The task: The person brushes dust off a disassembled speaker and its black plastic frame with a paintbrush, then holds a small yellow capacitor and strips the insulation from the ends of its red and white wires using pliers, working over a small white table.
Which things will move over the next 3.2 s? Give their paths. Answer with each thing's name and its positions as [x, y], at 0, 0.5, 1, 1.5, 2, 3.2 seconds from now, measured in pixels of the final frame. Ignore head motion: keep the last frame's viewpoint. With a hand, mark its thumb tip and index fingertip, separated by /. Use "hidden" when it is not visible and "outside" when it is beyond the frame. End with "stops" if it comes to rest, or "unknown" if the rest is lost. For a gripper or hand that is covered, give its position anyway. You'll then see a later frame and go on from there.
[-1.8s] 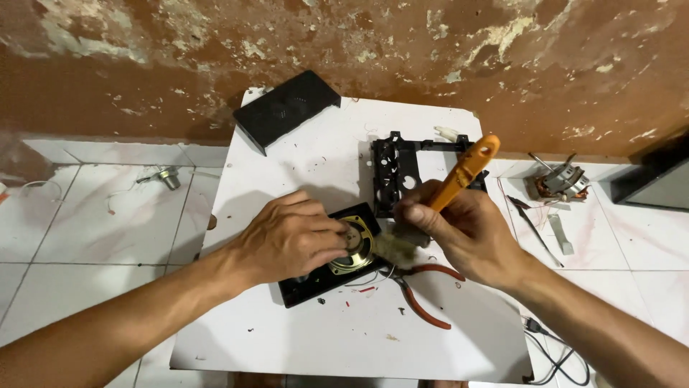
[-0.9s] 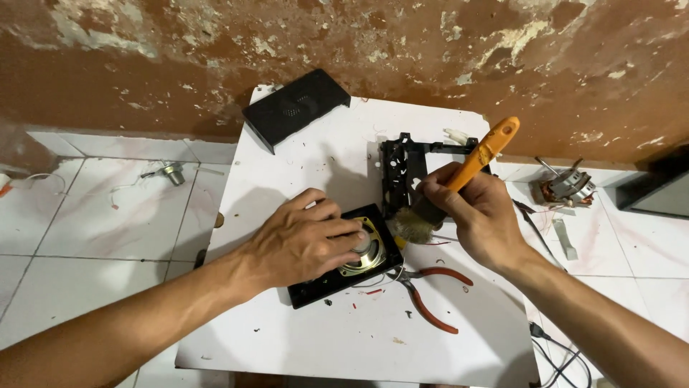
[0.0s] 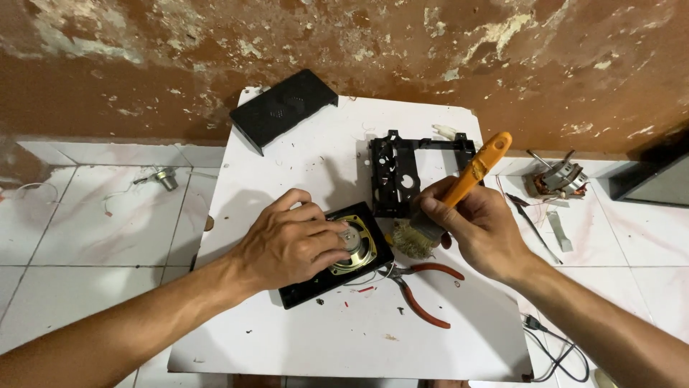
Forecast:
paintbrush with orange handle: [452, 195] [449, 195] [456, 194] [511, 194] [502, 245] [502, 251]
left hand: [351, 247]/[333, 244] [354, 248]/[348, 242] [347, 245]/[340, 245] [345, 240]/[341, 243] [384, 227]/[378, 221] [413, 160]/[412, 164]
right hand: [428, 201]/[422, 208] [426, 201]/[420, 207] [429, 203]/[422, 210] [478, 198]/[468, 206] [471, 249]/[491, 254] [492, 219]/[495, 231]

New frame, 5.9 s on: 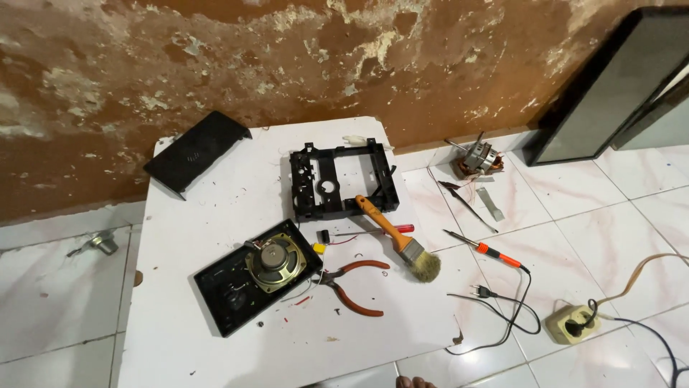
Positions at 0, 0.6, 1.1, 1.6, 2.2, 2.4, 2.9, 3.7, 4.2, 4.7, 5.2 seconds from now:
yellow capacitor with red and white wires: [320, 247] [320, 247] [320, 247] [320, 247] [320, 247] [320, 247] [319, 227] [305, 257] [316, 268] [319, 277] [313, 272]

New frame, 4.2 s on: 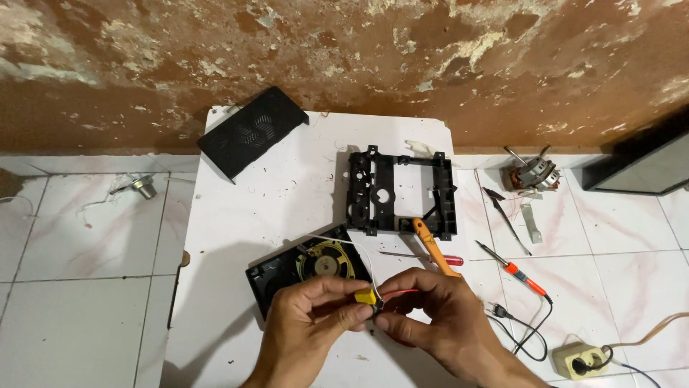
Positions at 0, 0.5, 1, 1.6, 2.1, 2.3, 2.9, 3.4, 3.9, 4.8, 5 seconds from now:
yellow capacitor with red and white wires: [366, 297] [368, 306] [363, 301] [365, 300] [355, 308] [355, 309] [360, 301] [365, 303] [366, 305] [368, 308] [368, 310]
left hand: [367, 316]/[367, 291] [367, 325]/[365, 304] [364, 322]/[363, 292] [368, 334]/[362, 279] [363, 336]/[370, 306] [363, 338]/[372, 308] [366, 335]/[368, 301] [369, 337]/[370, 300] [369, 338]/[368, 303] [365, 324]/[364, 316] [365, 325]/[362, 321]
right hand: [383, 327]/[376, 301] [379, 331]/[377, 313] [380, 332]/[374, 306] [389, 311]/[381, 308] [380, 324]/[376, 315] [381, 322]/[378, 323] [388, 315]/[379, 312] [385, 319]/[383, 323] [392, 316]/[386, 312] [379, 335]/[376, 325] [377, 335]/[376, 329]

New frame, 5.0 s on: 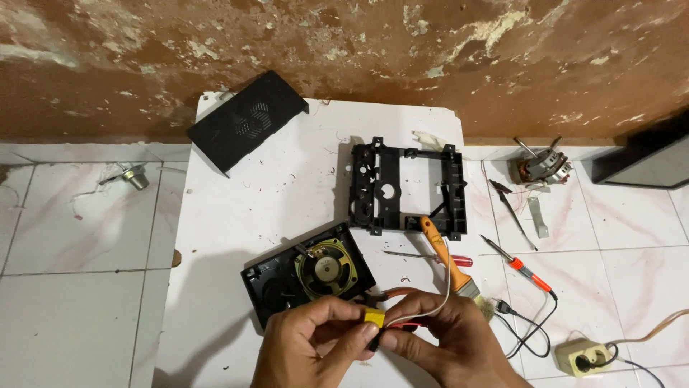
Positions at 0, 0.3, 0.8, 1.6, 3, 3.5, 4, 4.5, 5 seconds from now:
red-handled pliers: [389, 295] [389, 295] [389, 295] [389, 295] [382, 315] [377, 334] [410, 298] [416, 290] [416, 291]
yellow capacitor with red and white wires: [374, 319] [374, 315] [372, 311] [367, 299] [355, 299] [348, 288] [342, 290] [335, 288] [332, 286]
left hand: [370, 335]/[366, 330] [370, 335]/[366, 329] [373, 341]/[370, 314] [368, 338]/[365, 299] [360, 333]/[355, 302] [354, 325]/[352, 298] [353, 323]/[354, 302] [347, 322]/[351, 295] [347, 321]/[350, 295]
right hand: [383, 345]/[382, 339] [384, 344]/[381, 331] [393, 332]/[389, 327] [387, 336]/[383, 309] [403, 327]/[398, 297] [412, 314]/[385, 312] [412, 308]/[395, 287] [417, 296]/[394, 284] [418, 295]/[397, 286]

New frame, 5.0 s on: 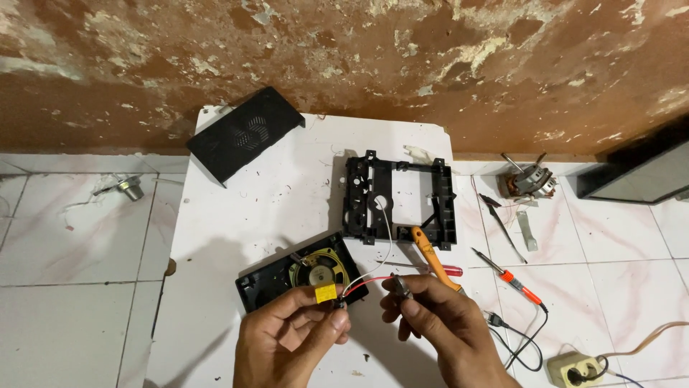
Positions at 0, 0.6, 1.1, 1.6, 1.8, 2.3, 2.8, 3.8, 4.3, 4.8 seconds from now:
red-handled pliers: [404, 293] [402, 295] [402, 305] [413, 291] [405, 299] [404, 303] [406, 306] [408, 304] [405, 303] [408, 308]
yellow capacitor with red and white wires: [326, 293] [328, 296] [323, 297] [321, 295] [322, 296] [326, 298] [329, 300] [330, 302] stops
right hand: [408, 303]/[388, 294] [408, 309]/[392, 302] [407, 316]/[388, 324] [417, 306]/[394, 293] [412, 314]/[390, 303] [409, 319]/[388, 309] [410, 322]/[394, 332] [416, 319]/[391, 307] [413, 317]/[391, 313] [418, 323]/[396, 317]

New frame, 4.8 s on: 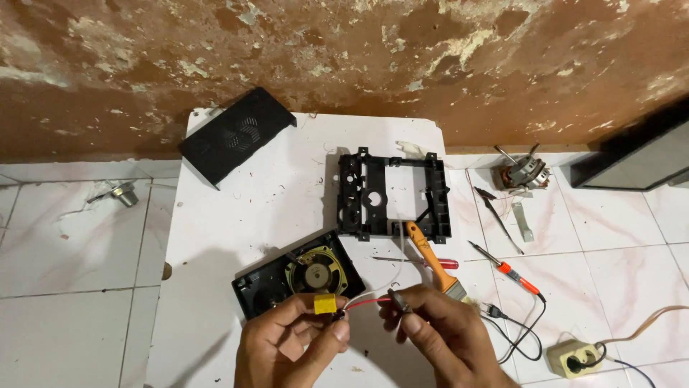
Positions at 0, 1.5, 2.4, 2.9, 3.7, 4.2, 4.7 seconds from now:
red-handled pliers: [401, 305] [398, 294] [399, 306] [404, 295] [427, 308] [408, 339] [411, 323]
yellow capacitor with red and white wires: [326, 305] [320, 301] [331, 306] [323, 300] [374, 299] outside [342, 369]
left hand: [338, 337]/[344, 312] [334, 337]/[339, 312] [343, 337]/[345, 311] [331, 331]/[331, 305] [378, 356]/[352, 284] [371, 361]/[373, 346] [357, 345]/[355, 336]
right hand: [411, 319]/[389, 314] [411, 305]/[389, 316] [407, 319]/[395, 332] [406, 312]/[397, 314] [403, 316]/[394, 321] [388, 352]/[379, 365] [389, 353]/[386, 333]

